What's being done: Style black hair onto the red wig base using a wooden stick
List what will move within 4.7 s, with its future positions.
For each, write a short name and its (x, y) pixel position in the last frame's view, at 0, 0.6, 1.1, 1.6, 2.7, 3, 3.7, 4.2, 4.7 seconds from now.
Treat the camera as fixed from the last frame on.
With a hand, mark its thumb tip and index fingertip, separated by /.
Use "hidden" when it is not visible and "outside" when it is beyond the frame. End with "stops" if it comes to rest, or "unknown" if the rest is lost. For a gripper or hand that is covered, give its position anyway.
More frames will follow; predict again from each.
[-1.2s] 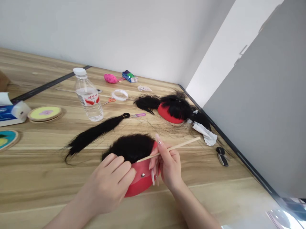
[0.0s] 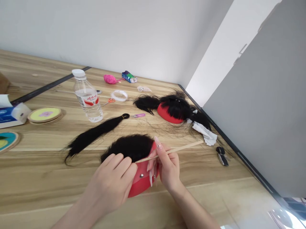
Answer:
left hand: (130, 170)/(131, 177) (130, 171)/(131, 177) (130, 175)/(132, 178) (115, 171)/(119, 181) (117, 171)/(120, 186) (117, 176)/(121, 182) (128, 179)/(130, 183) (130, 174)/(132, 177) (130, 172)/(134, 174)

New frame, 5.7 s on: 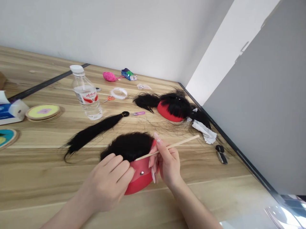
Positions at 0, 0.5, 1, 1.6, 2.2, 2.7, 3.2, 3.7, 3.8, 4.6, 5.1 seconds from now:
left hand: (127, 173)/(129, 178) (130, 174)/(130, 178) (102, 151)/(107, 154) (106, 152)/(109, 159) (99, 143)/(97, 159) (90, 139)/(83, 164) (88, 143)/(88, 162) (99, 139)/(94, 155) (98, 137)/(91, 153) (101, 139)/(97, 156) (99, 138)/(93, 153)

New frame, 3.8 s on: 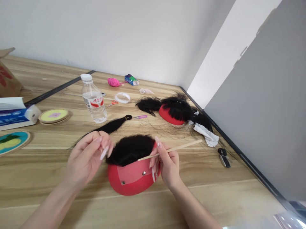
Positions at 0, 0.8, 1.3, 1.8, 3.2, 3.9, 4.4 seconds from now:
left hand: (105, 138)/(99, 152) (108, 140)/(103, 155) (106, 138)/(100, 152) (103, 139)/(100, 155) (102, 138)/(98, 157) (103, 143)/(100, 161) (126, 173)/(132, 179)

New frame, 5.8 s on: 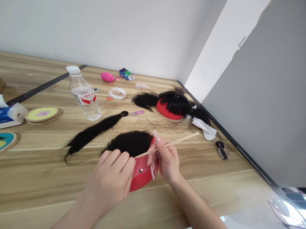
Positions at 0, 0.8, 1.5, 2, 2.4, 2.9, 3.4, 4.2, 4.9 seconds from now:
left hand: (130, 164)/(130, 172) (129, 169)/(127, 176) (128, 165)/(130, 171) (130, 163)/(131, 168) (129, 165)/(130, 169) (126, 168)/(128, 174) (126, 174)/(127, 180) (130, 171)/(131, 176) (129, 164)/(131, 167)

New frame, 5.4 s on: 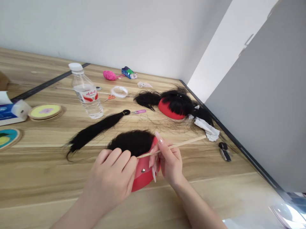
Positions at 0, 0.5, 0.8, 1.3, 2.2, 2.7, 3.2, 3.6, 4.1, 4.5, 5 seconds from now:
long wooden stick: (171, 147) (170, 146) (169, 145) (169, 145) (168, 145) (170, 146) (166, 168) (162, 192) (152, 192) (153, 192) (155, 192)
left hand: (133, 162)/(131, 170) (134, 163)/(132, 171) (133, 164)/(132, 172) (131, 170)/(129, 178) (131, 181)/(131, 193) (132, 185)/(134, 201) (133, 185)/(138, 198) (132, 187)/(135, 199) (131, 188)/(134, 201) (132, 186)/(136, 198) (134, 185)/(136, 198)

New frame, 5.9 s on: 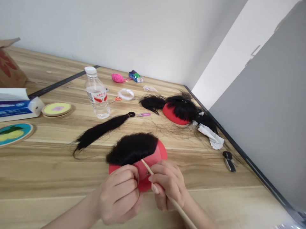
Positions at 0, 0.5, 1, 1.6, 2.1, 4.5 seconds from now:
long wooden stick: (168, 194) (190, 170) (164, 194) (177, 193) (189, 170) (176, 153)
right hand: (157, 184)/(149, 183) (165, 163)/(159, 170) (155, 193)/(149, 186) (161, 180)/(154, 181) (169, 158)/(160, 169) (164, 146)/(161, 166)

